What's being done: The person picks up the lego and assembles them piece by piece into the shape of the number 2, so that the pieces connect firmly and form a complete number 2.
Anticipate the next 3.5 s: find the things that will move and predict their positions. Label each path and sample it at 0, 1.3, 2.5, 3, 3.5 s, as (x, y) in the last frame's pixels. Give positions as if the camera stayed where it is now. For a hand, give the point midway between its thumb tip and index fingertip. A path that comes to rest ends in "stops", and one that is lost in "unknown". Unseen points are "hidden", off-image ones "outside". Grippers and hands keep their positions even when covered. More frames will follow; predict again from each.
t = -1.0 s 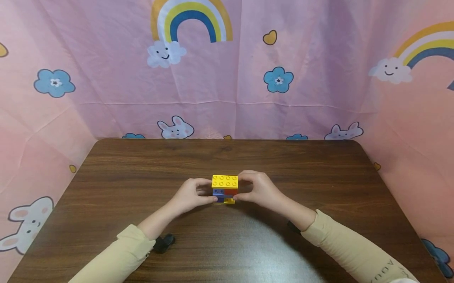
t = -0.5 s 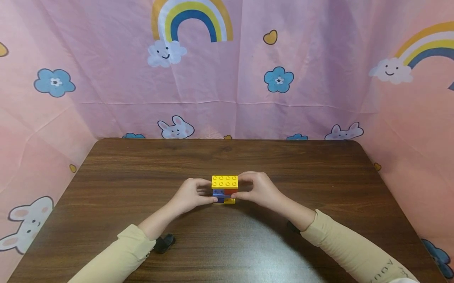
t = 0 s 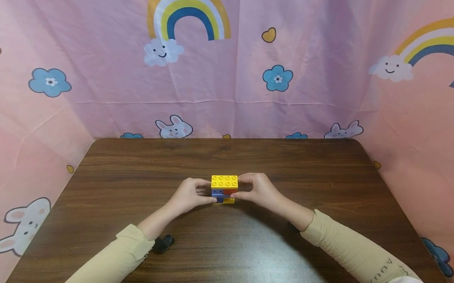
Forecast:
yellow, red and blue lego assembly: (224, 190) (229, 184) (236, 179) stops
left hand: (207, 192) (213, 186) (220, 182) stops
right hand: (224, 189) (230, 180) (237, 173) stops

